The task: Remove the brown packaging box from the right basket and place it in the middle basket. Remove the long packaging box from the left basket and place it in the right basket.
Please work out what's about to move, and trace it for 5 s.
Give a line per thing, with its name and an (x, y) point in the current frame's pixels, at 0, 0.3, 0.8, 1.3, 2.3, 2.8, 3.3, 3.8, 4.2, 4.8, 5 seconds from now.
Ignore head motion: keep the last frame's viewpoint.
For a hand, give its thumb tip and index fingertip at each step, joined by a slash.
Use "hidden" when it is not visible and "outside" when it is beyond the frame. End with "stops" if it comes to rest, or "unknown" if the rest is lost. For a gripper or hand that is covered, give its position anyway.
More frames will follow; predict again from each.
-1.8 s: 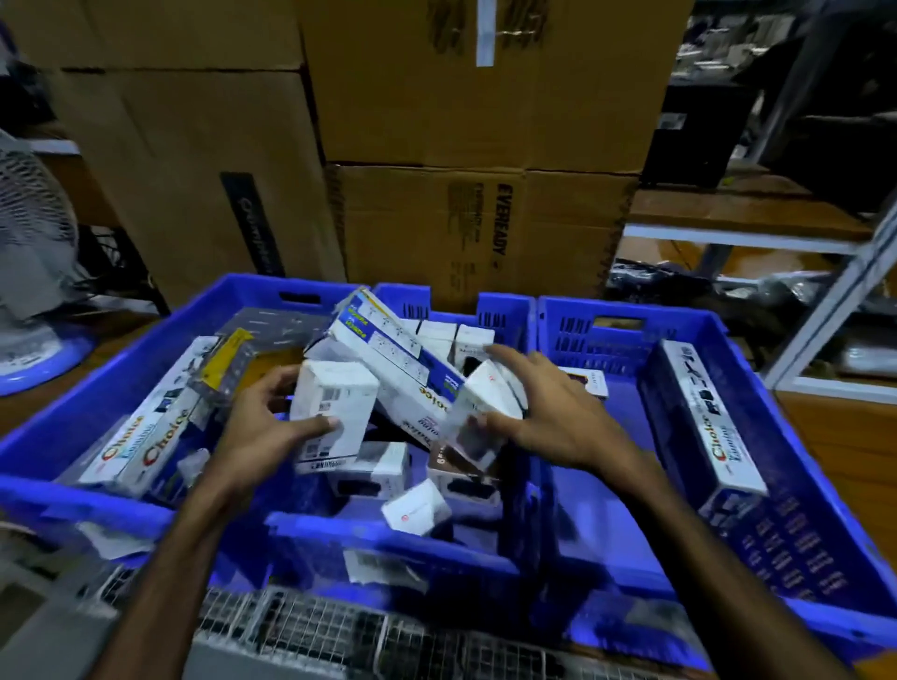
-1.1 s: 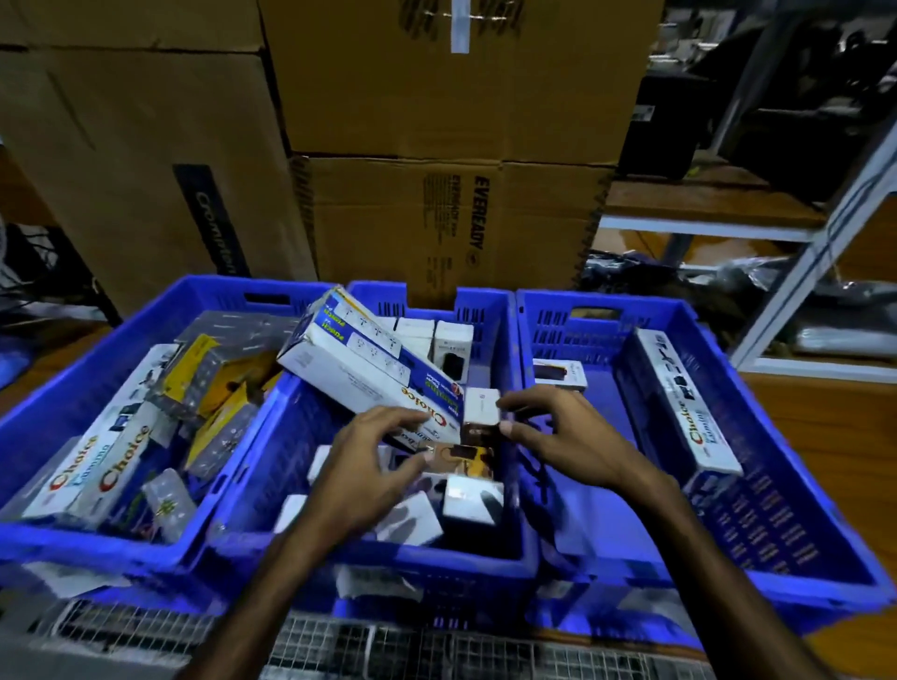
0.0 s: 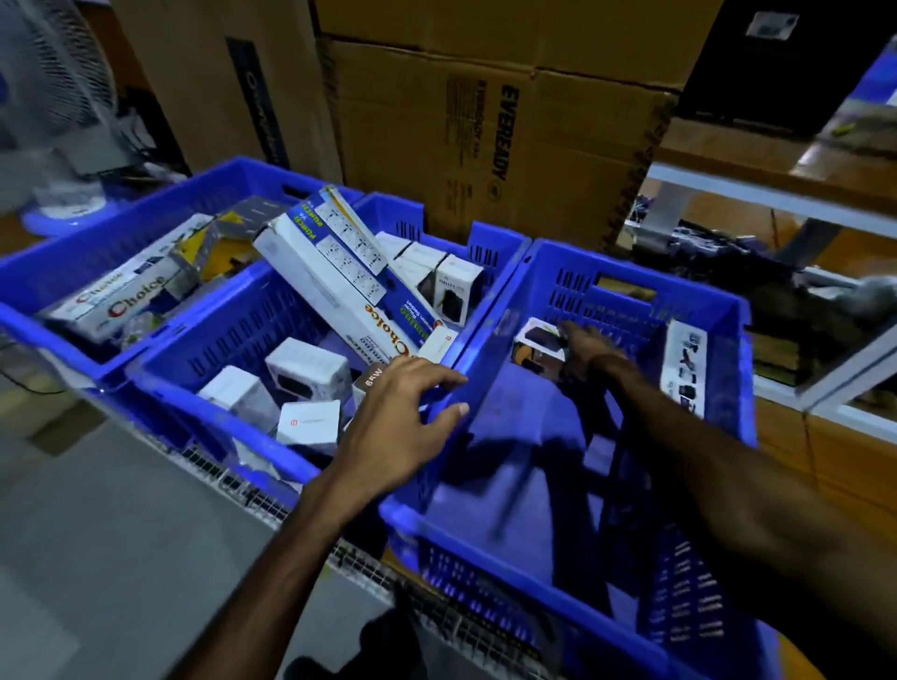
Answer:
brown and white charger box: (541, 348) (546, 338) (403, 299) (150, 290) (302, 375) stops
long Choice extension socket box: (129, 285) (129, 285) (129, 285) (129, 285) (129, 285) (129, 285) (140, 252) (156, 249) (127, 216) (206, 260) (265, 273)
left hand: (464, 402)/(463, 380) (466, 388)/(469, 369) (358, 348)/(360, 330) (70, 338)/(70, 325) (113, 263)/(114, 256) (89, 240)/(88, 234) (73, 213)/(75, 204) (81, 221)/(85, 218) (55, 201)/(74, 203) (62, 249)/(123, 222) (124, 266)/(166, 228)
right hand: (560, 378)/(563, 331) (551, 326)/(574, 340) (410, 312)/(418, 317) (118, 268)/(172, 260) (245, 300)/(287, 270) (112, 253)/(134, 240) (87, 275)/(162, 256) (128, 277)/(165, 252) (67, 191)/(108, 183) (111, 261)/(190, 260) (169, 299)/(226, 282)

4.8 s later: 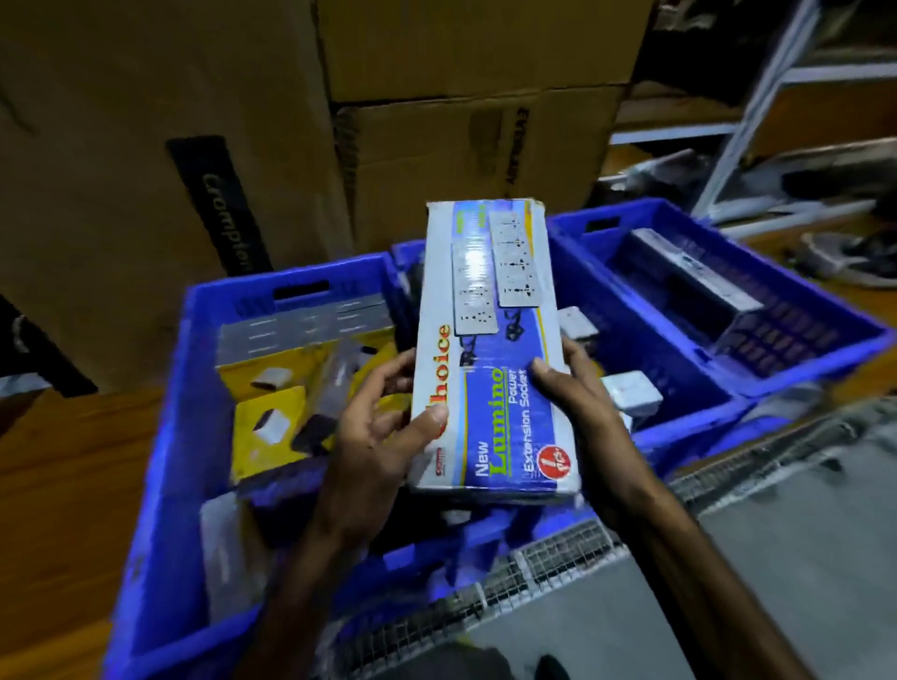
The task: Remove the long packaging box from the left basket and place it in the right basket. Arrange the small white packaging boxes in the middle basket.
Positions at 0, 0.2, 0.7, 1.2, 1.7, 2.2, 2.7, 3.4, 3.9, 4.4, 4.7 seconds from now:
long Choice extension socket box: (491, 348) (584, 310) (707, 260) (637, 309) (649, 304) (649, 304) (649, 304) (649, 304) (649, 304) hidden hidden
long Choice extension socket box: (468, 313) (468, 313) (468, 313) (468, 313) (468, 313) (467, 315) (464, 265) (558, 256) (679, 282) (653, 302) (650, 288)
left hand: (444, 413)/(424, 359) (565, 360)/(538, 314) (726, 289)/(699, 285) (656, 324)/(660, 315) (541, 333)/(548, 334) (506, 322)/(446, 318) (512, 300)/(447, 299) (616, 277)/(583, 283) (671, 325)/(660, 329) (636, 366)/(628, 359) (565, 393)/(570, 377)
right hand: (530, 374)/(526, 341) (623, 355)/(607, 324) (751, 252)/(734, 263) (684, 293)/(679, 264) (630, 303)/(618, 287) (513, 359)/(471, 270) (485, 274)/(482, 195) (629, 264)/(603, 256) (733, 278)/(712, 277) (700, 286)/(690, 285) (675, 320)/(659, 318)

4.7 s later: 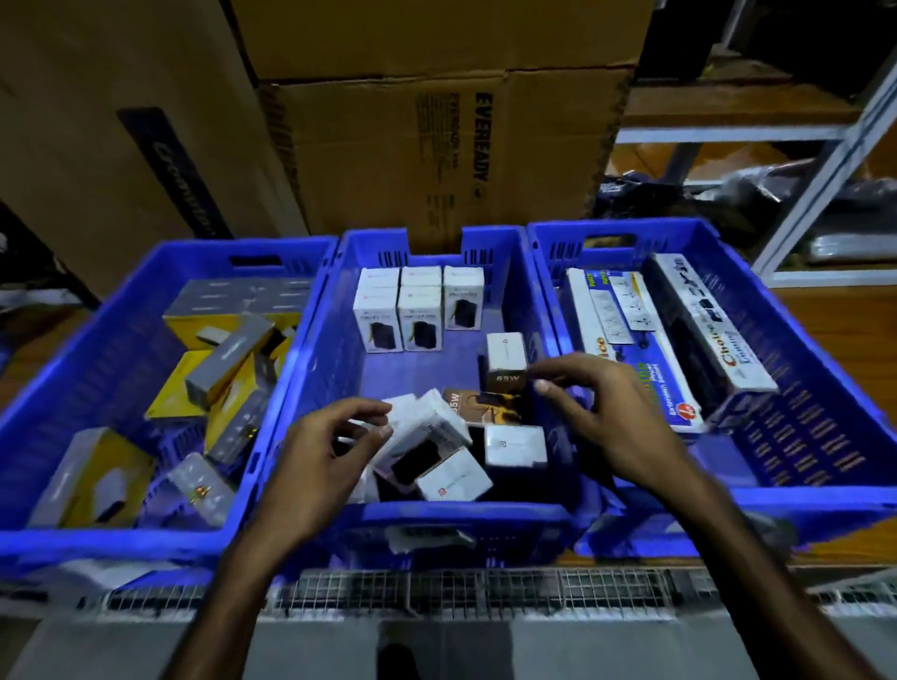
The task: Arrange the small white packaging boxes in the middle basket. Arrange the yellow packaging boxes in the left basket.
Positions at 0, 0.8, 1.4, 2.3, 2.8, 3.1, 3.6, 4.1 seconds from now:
brown and white charger box: (418, 442) (383, 411) (401, 413) stops
yellow and grey Lapcare box: hidden (279, 352) (279, 352) (279, 352) (269, 379) (261, 385) (248, 383) (231, 393)
yellow and grey Lapcare box: (231, 360) (231, 360) (231, 360) (231, 360) (184, 355) (206, 354) (191, 350) (185, 372)
left hand: (383, 430)/(392, 414) (316, 389)/(335, 374) (283, 380)/(293, 361) (127, 434)/(122, 399) (165, 393)/(147, 317) (164, 383)/(169, 304) (149, 372)/(155, 315) (156, 389)/(172, 338)
right hand: (539, 382)/(529, 374) (395, 444)/(392, 391) (458, 353)/(448, 341) (243, 373)/(216, 349) (188, 338)/(239, 305) (225, 385)/(277, 338) (231, 412)/(280, 349) (236, 451)/(272, 380)

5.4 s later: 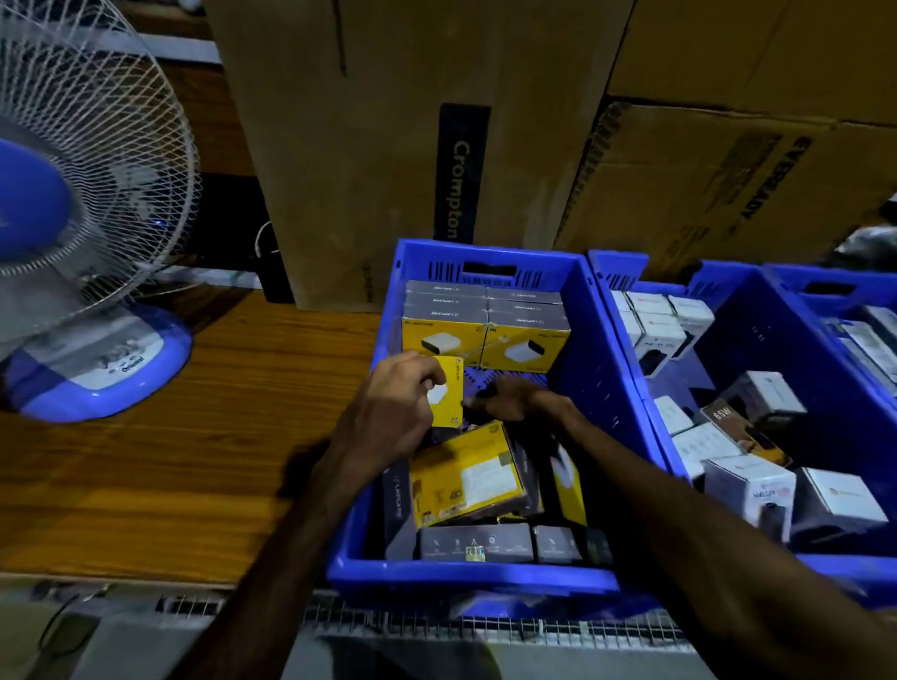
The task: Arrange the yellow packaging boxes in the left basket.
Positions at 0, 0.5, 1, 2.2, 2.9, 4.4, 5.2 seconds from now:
yellow and grey Lapcare box: (443, 393) (437, 394) (443, 355) (459, 341) (461, 344) (456, 332) (456, 332)
yellow and grey Lapcare box: (563, 480) (563, 480) (563, 480) (563, 480) (563, 480) (540, 328) (544, 341)
left hand: (422, 380)/(441, 384) (410, 384)/(437, 380) (401, 371)/(430, 343) (459, 339)/(447, 310) (461, 344)/(470, 321) (531, 347)/(519, 301) (525, 343)/(522, 307)

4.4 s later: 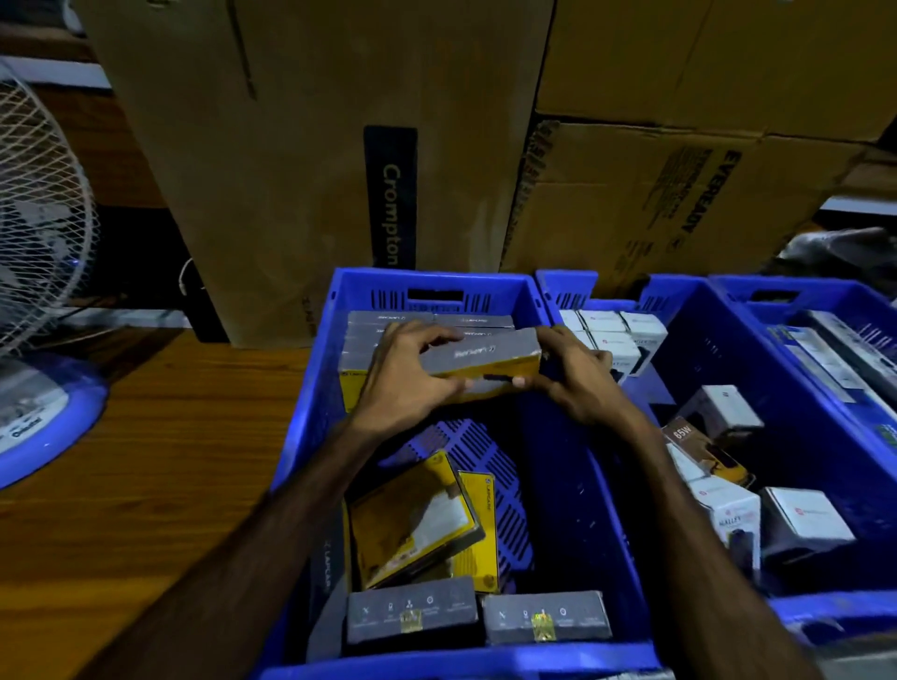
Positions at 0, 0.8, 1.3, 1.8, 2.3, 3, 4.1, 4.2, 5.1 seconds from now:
yellow and grey Lapcare box: (479, 362) (493, 371) (490, 371) (486, 379) (488, 388) stops
yellow and grey Lapcare box: (413, 522) (413, 522) (413, 522) (413, 522) (413, 522) (415, 521) (447, 390) (452, 386) (493, 384)
left hand: (474, 381)/(460, 332) (472, 374)/(467, 336) (474, 377)/(461, 346) (466, 387)/(461, 356) (480, 399)/(472, 355) (427, 539)/(439, 473) (423, 391)/(452, 411) (419, 387)/(449, 407) (467, 389)/(458, 357)
right hand: (515, 377)/(519, 342) (547, 368)/(554, 323) (543, 365)/(562, 326) (543, 363)/(564, 326) (547, 365)/(566, 327) (536, 355)/(547, 334) (500, 398)/(478, 354) (497, 394)/(479, 351) (539, 372)/(568, 324)

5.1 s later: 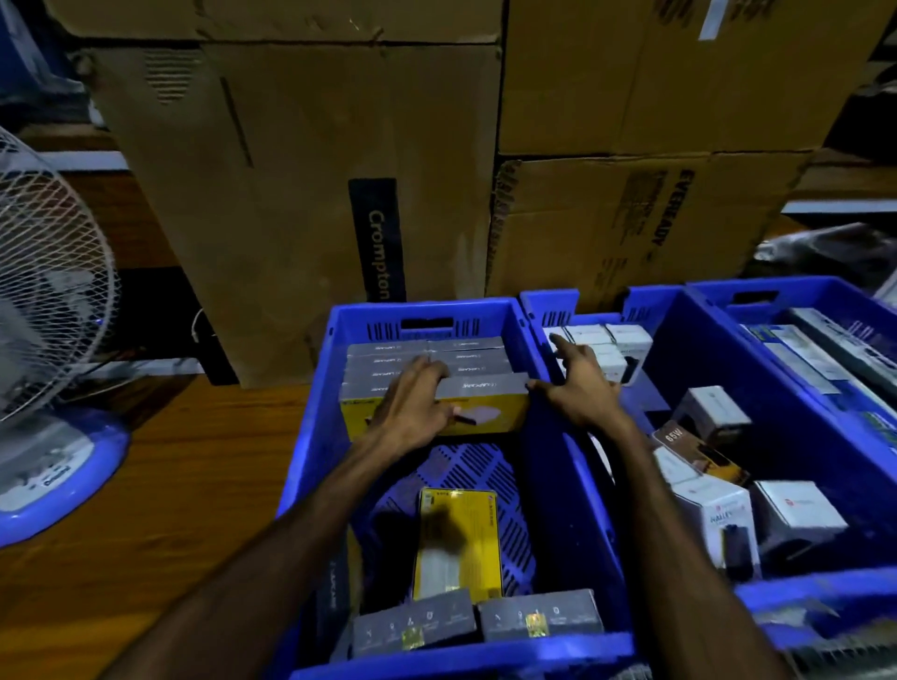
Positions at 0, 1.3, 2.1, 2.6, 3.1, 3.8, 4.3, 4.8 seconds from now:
yellow and grey Lapcare box: (481, 401) (474, 420) stops
yellow and grey Lapcare box: (413, 625) (413, 625) (436, 609) (413, 581) (426, 489) (393, 433) (393, 410) (395, 409)
left hand: (459, 408)/(448, 379) (440, 425)/(436, 382) (407, 633)/(421, 582) (404, 599)/(395, 562) (368, 527)/(354, 479) (400, 447)/(364, 411) (406, 421)/(386, 390) (391, 421)/(388, 390)
right hand: (524, 387)/(549, 340) (527, 382)/(550, 370) (560, 539)/(548, 504) (560, 532)/(548, 501) (477, 526)/(477, 461) (411, 551)/(418, 506) (556, 510)/(554, 489) (562, 516)/(560, 495)

